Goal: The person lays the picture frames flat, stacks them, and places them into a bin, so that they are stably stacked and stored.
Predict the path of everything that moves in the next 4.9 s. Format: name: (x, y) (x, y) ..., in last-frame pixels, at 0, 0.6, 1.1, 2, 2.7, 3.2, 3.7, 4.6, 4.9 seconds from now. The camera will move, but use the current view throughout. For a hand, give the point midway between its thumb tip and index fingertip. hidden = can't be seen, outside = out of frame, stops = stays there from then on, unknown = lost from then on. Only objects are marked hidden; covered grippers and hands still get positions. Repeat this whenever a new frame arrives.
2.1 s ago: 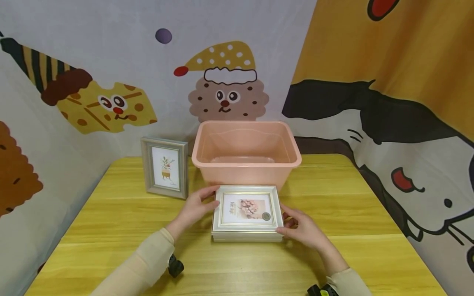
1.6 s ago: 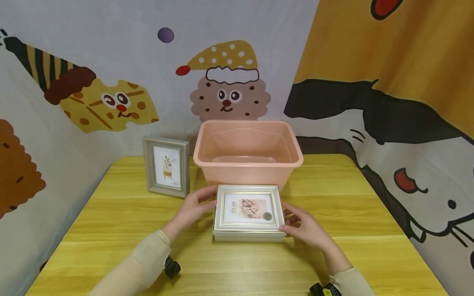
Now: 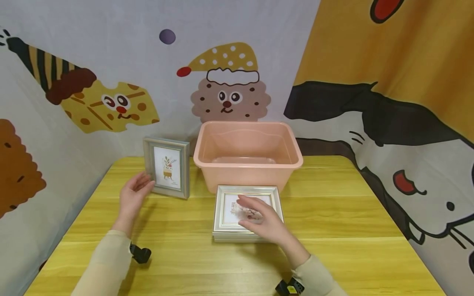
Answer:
gray picture frame with plant print: (167, 168) (167, 168) (169, 170) (163, 179) (172, 188) (184, 192) (200, 199) (220, 188) (223, 184)
left hand: (149, 177) (144, 170) (150, 172) (139, 179) (144, 181) (157, 184) (163, 176) (173, 176) (175, 176)
right hand: (239, 211) (229, 208) (219, 205) (209, 194) (205, 179) (216, 183) (238, 185) (263, 180) (266, 177)

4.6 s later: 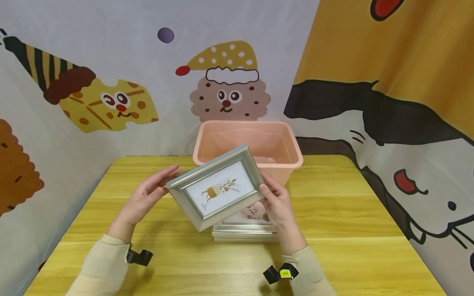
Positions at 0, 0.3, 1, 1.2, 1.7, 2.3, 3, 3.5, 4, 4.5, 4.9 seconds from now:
gray picture frame with plant print: (219, 188) (222, 184) (228, 181) (232, 181) (239, 179) (244, 184) (248, 197) (249, 203) stops
left hand: (172, 176) (174, 177) (184, 175) (189, 175) (198, 171) (206, 169) (213, 177) (215, 184) stops
right hand: (263, 180) (266, 177) (271, 176) (275, 177) (280, 176) (285, 174) (287, 183) (285, 189) (283, 192) stops

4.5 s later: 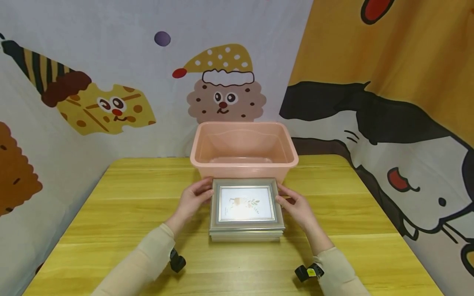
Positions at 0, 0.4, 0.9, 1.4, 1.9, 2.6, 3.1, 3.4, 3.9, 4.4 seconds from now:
left hand: (214, 185) (214, 187) (209, 192) (212, 198) (215, 201) (215, 203) (215, 204) (215, 203) (213, 204) (212, 206)
right hand: (279, 191) (279, 193) (281, 201) (284, 200) (280, 203) stops

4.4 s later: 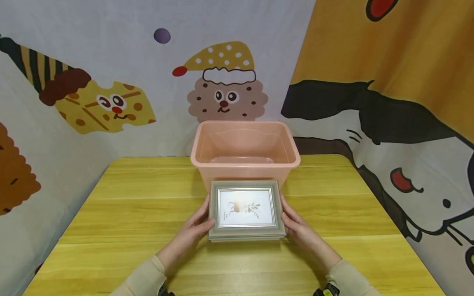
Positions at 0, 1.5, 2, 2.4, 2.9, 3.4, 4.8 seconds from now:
gray picture frame with plant print: (246, 208) (243, 195) (243, 183) (243, 176) (245, 163) (248, 145) (245, 117)
white picture frame with pink floral print: (247, 238) (243, 232) (243, 223) (243, 218) (245, 206) (248, 188) (246, 150)
white picture frame: (246, 241) (243, 235) (243, 228) (243, 223) (245, 212) (247, 196) (246, 158)
left hand: (213, 207) (203, 194) (200, 182) (197, 174) (198, 159) (198, 140) (207, 110)
right hand: (282, 204) (287, 191) (289, 179) (292, 171) (297, 157) (299, 139) (285, 110)

